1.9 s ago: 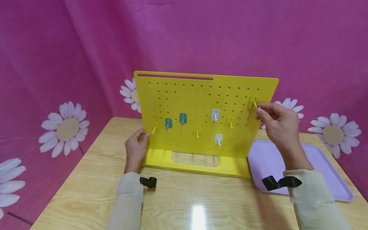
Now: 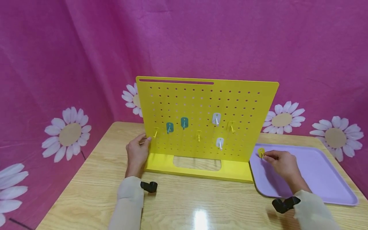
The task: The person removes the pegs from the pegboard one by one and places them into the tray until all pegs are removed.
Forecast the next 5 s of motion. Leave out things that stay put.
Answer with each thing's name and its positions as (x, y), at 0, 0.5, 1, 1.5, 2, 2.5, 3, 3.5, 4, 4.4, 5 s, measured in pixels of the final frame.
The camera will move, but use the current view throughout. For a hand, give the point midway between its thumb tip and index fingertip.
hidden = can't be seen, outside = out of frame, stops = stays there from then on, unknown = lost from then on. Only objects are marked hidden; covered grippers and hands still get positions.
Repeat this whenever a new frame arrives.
yellow peg hook: (231, 127) (231, 127) (231, 127) (231, 127) (231, 127) (232, 126) (251, 129) (271, 141) (273, 153) (266, 156) (269, 163)
right hand: (262, 155) (262, 149) (255, 137) (241, 133) (232, 132) (234, 131) (252, 136) (272, 145) (272, 156) (269, 159) (264, 151)

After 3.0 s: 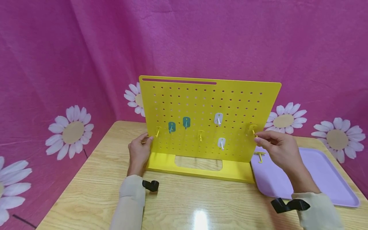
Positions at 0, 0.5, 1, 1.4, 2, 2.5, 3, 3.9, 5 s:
yellow peg hook: (253, 130) (272, 142) (274, 154) (268, 156) (268, 165) stops
right hand: (254, 137) (273, 146) (274, 157) (270, 160) (266, 151) (248, 148) (234, 148) (223, 148) (227, 145)

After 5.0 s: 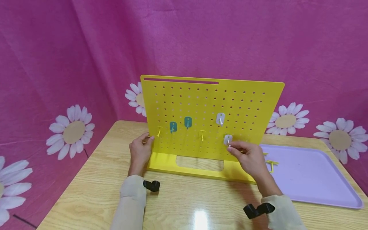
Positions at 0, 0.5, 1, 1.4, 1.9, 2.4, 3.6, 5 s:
white peg hook: (228, 139) (239, 143) (261, 148) (269, 150) (265, 156) (260, 165) stops
right hand: (228, 146) (240, 150) (261, 154) (268, 155) (265, 159) (264, 158) (241, 134) (221, 126)

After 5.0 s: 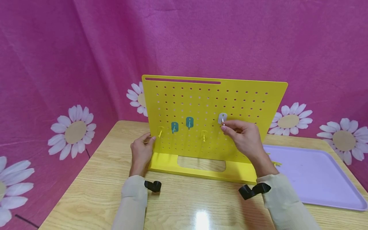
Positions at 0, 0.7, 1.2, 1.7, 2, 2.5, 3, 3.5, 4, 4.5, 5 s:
white peg hook: (223, 119) (237, 121) (261, 133) (276, 140) (276, 146) (274, 155) (278, 165) stops
right hand: (223, 126) (238, 129) (261, 141) (275, 147) (276, 151) (274, 157) (271, 156) (263, 148) (241, 144) (223, 142) (207, 141)

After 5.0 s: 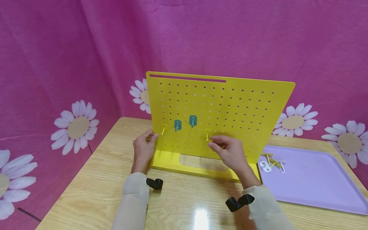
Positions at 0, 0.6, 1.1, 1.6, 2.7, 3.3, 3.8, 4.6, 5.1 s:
yellow peg hook: (207, 135) (207, 134) (210, 135) (222, 137) (269, 149) (280, 150) (279, 150) (275, 155) (275, 155)
right hand: (210, 141) (207, 141) (210, 141) (221, 144) (267, 156) (278, 154) (278, 154) (278, 151) (269, 146)

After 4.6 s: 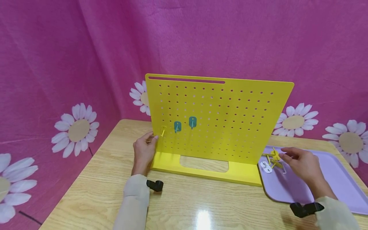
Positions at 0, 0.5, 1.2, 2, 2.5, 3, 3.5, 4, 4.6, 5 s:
green peg hook: (193, 121) (193, 121) (193, 121) (193, 121) (193, 121) (193, 121) (193, 120) (209, 125) (243, 134) (261, 139)
right hand: (278, 151) (269, 146) (238, 139) (207, 130) (195, 127) (193, 128) (194, 128) (211, 133) (245, 142) (263, 148)

